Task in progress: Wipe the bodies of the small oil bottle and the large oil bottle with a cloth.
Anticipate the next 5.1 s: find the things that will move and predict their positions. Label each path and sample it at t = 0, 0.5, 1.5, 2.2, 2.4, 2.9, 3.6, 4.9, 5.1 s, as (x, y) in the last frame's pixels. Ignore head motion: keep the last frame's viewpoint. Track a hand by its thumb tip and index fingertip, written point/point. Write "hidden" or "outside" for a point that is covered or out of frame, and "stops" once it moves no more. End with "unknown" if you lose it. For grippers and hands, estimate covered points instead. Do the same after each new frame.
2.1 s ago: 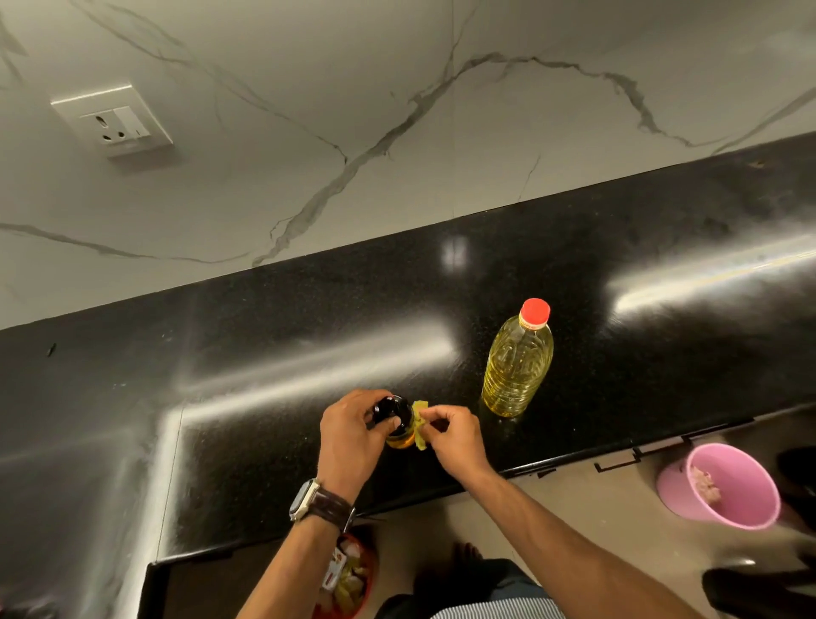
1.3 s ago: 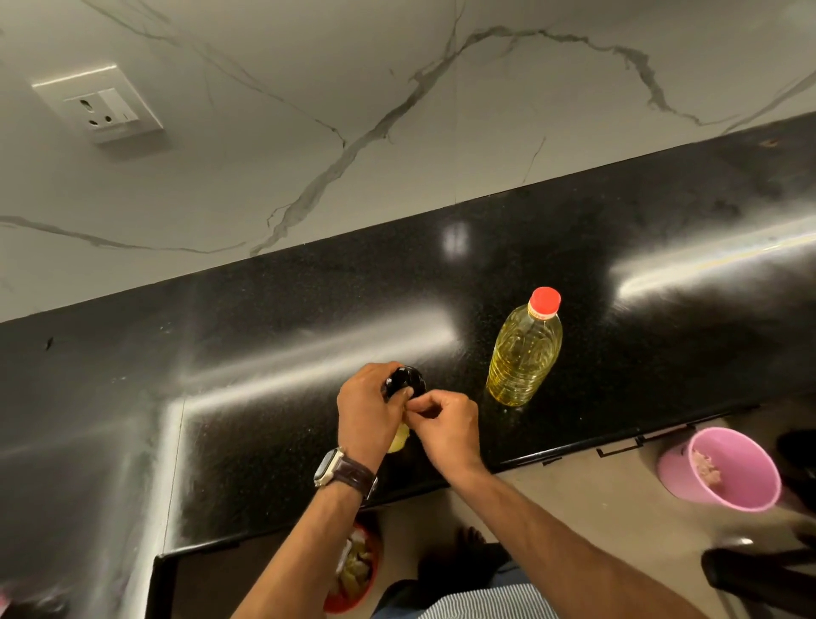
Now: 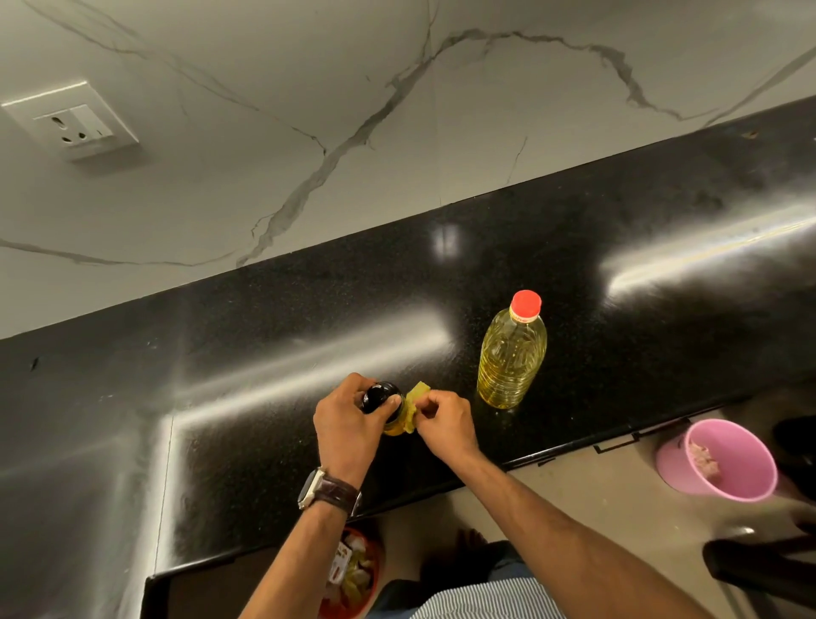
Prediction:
yellow cloth: (413, 406) (409, 406) (405, 415) (583, 363) (531, 299) (543, 300) (529, 298) (543, 327) (543, 355)
left hand: (398, 401)/(379, 390) (395, 398)/(378, 389) (397, 395)/(378, 390) (515, 371)/(463, 321) (560, 336)/(534, 299) (557, 332)/(534, 299) (552, 337)/(539, 305) (542, 325)/(539, 280) (541, 327)/(540, 282)
right hand: (412, 417)/(409, 413) (412, 412)/(409, 414) (414, 423)/(403, 418) (590, 373)/(586, 346) (550, 321)/(530, 303) (553, 318)/(543, 296) (533, 287)/(520, 275) (551, 335)/(546, 320) (548, 363)/(542, 347)

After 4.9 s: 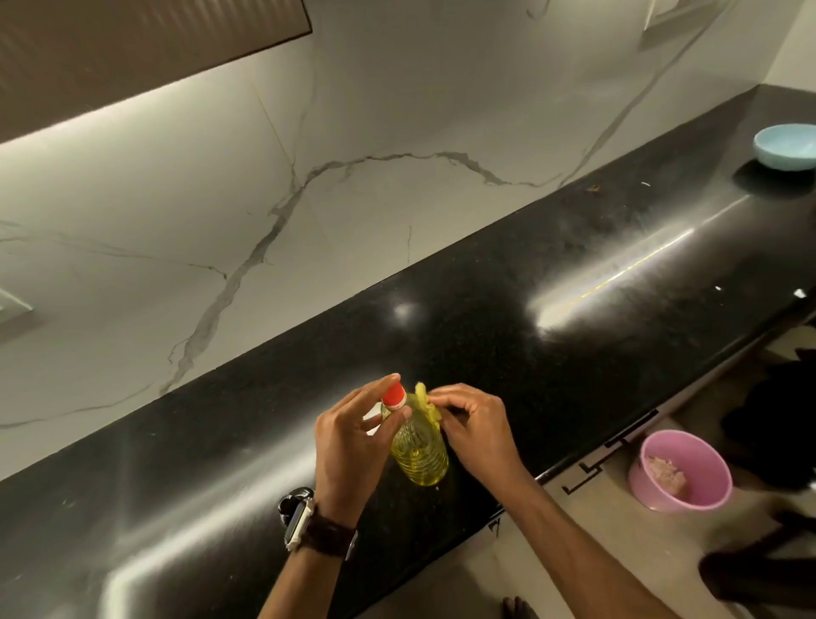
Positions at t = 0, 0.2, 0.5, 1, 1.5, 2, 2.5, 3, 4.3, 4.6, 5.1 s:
large oil bottle with red cap: (416, 439) (418, 439) (416, 438) (414, 441) (414, 440) (414, 444) (413, 442) (404, 432) (397, 432) stops
yellow cloth: (427, 406) (441, 429) (437, 423) (409, 402) (430, 434) (448, 463) (441, 441) (430, 452) (421, 423) (420, 418) (414, 420)
left hand: (409, 413)/(394, 374) (409, 414)/(395, 376) (406, 414)/(391, 376) (406, 419)/(388, 380) (404, 419)/(387, 380) (403, 421)/(384, 384) (402, 422)/(386, 384) (400, 395)/(380, 386) (393, 408)/(374, 376) (390, 404)/(368, 380) (394, 398)/(372, 382)
right hand: (436, 412)/(428, 399) (448, 435)/(438, 422) (445, 440)/(438, 428) (422, 402)/(407, 387) (405, 391)/(392, 387) (449, 462)/(444, 454) (447, 451)/(438, 440) (438, 465)/(436, 458) (422, 432)/(417, 423) (427, 431)/(421, 420) (400, 428)/(397, 417)

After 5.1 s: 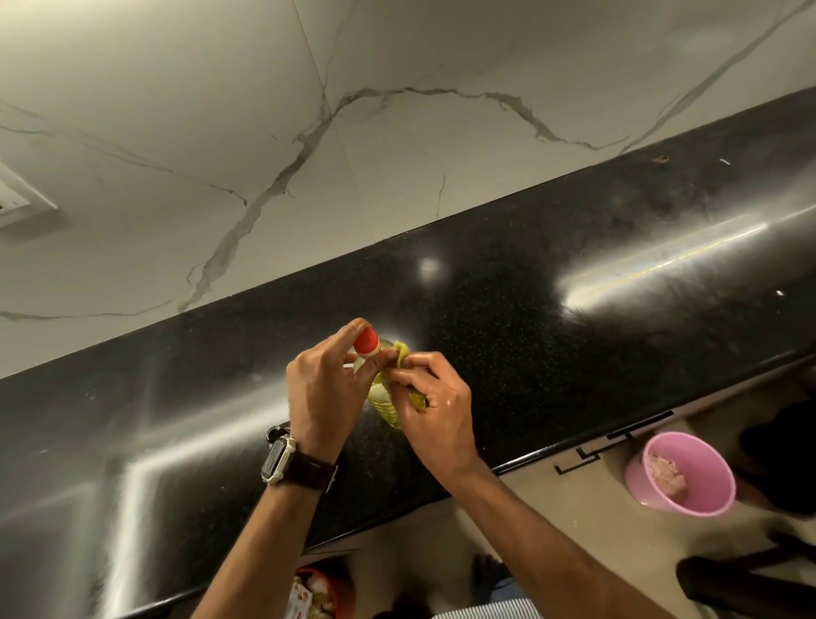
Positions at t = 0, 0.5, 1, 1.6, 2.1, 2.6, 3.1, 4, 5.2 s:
large oil bottle with red cap: (385, 387) (394, 381) (392, 380) (390, 379) (379, 379) (380, 384) (387, 386) (382, 380) (371, 325)
yellow cloth: (408, 376) (420, 408) (382, 340) (416, 420) (401, 353) (409, 362) (412, 420) (456, 425) (476, 445)
left hand: (389, 351)/(370, 332) (391, 349)/(367, 331) (386, 354)/(363, 333) (389, 348)/(368, 334) (383, 349)/(362, 337) (386, 356)/(363, 335) (386, 350)/(365, 332) (405, 379)/(367, 347) (400, 346)/(350, 323)
right hand: (392, 382)/(391, 371) (418, 424)/(416, 418) (403, 349)/(385, 337) (413, 431)/(417, 428) (410, 359)/(400, 349) (402, 369)/(397, 377) (415, 426)/(418, 426) (460, 426)/(454, 422) (481, 448)/(472, 438)

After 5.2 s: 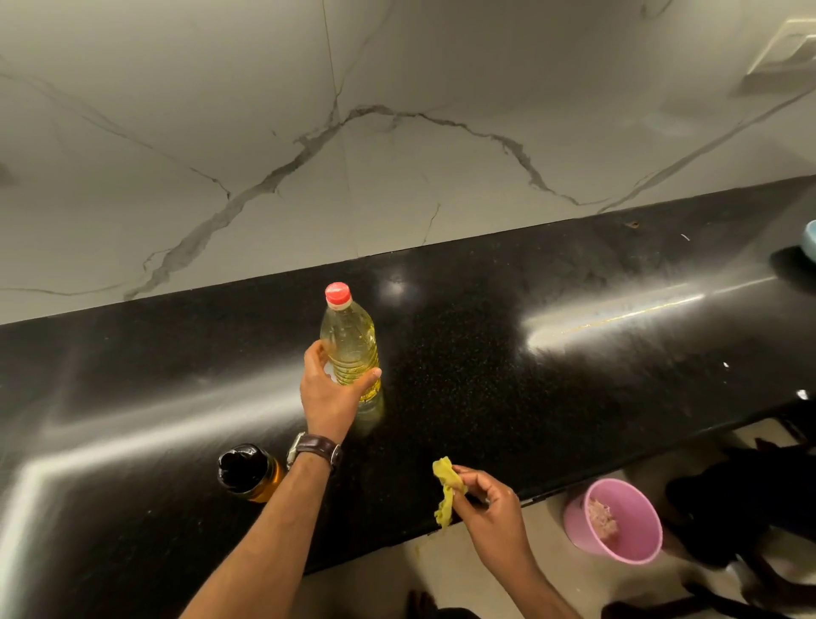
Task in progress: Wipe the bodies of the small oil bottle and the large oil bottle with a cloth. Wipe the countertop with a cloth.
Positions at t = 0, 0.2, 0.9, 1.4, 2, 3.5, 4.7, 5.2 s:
yellow cloth: (446, 489) (446, 467) (388, 422) (389, 416) (448, 424) (341, 419) (399, 441) (365, 468)
left hand: (378, 374)/(327, 342) (384, 414)/(336, 378) (389, 531)/(357, 479) (389, 531)/(357, 481) (391, 531)/(361, 487) (388, 535)/(339, 478) (394, 538)/(349, 488) (389, 536)/(344, 484)
right hand: (451, 491)/(443, 481) (453, 468)/(446, 454) (401, 477)/(397, 426) (417, 478)/(409, 425) (447, 492)/(447, 434) (336, 472)/(327, 425) (391, 497)/(401, 440) (362, 519)/(351, 469)

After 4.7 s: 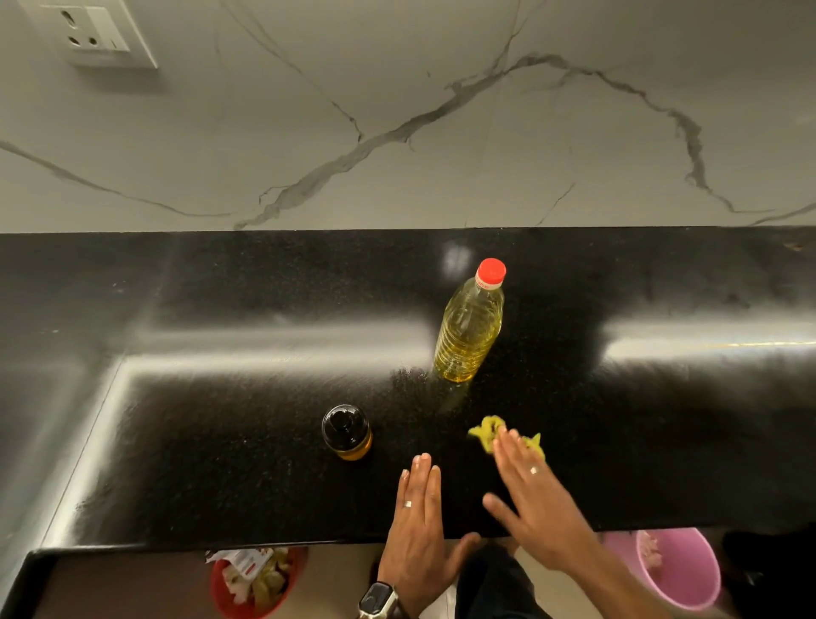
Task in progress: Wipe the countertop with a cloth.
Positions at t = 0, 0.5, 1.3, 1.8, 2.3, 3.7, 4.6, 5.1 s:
small oil bottle with black cap: (347, 433) (347, 433) (347, 433) (347, 433) (347, 433) (347, 433) (331, 364) (334, 361)
large oil bottle with red cap: (469, 325) (469, 325) (469, 325) (469, 325) (468, 306) (501, 403) stops
yellow cloth: (500, 437) (460, 454) (457, 463) (571, 457) (564, 460) (563, 461) (563, 460) (563, 468)
left hand: (477, 532)/(436, 468) (472, 528)/(432, 463) (468, 535)/(424, 457) (494, 487)/(432, 414) (505, 334)/(441, 302) (389, 454)/(307, 418) (360, 381)/(333, 356) (345, 394)/(302, 362)
right hand: (488, 493)/(499, 434) (451, 506)/(443, 451) (453, 540)/(429, 477) (536, 503)/(561, 452) (524, 509)/(549, 461) (523, 508)/(550, 466) (522, 508)/(551, 460) (523, 519)/(550, 483)

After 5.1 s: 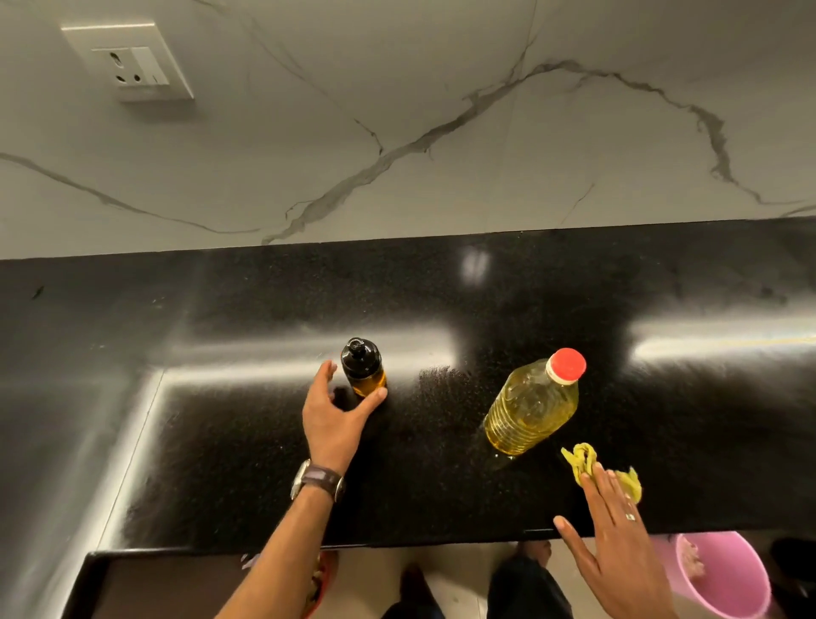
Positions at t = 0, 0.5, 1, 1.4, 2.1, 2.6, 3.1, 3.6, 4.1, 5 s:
yellow cloth: (597, 470) (401, 430) (405, 418) (393, 452) (369, 482) (408, 460) (368, 474) (334, 481) (379, 421) (365, 409)
left hand: (376, 399)/(333, 369) (360, 518)/(330, 482) (354, 509)/(328, 476) (340, 505)/(327, 473) (332, 513)/(328, 478) (332, 517)/(326, 479) (337, 518)/(326, 480) (341, 519)/(326, 480) (344, 528)/(321, 478) (320, 536)/(293, 485)
right hand: (558, 522)/(584, 485) (362, 519)/(388, 432) (363, 506)/(378, 441) (361, 564)/(374, 472) (355, 491)/(377, 464) (402, 484)/(391, 479) (379, 490)/(373, 494) (360, 469)/(351, 472) (408, 427)/(391, 426) (388, 438)/(372, 432)

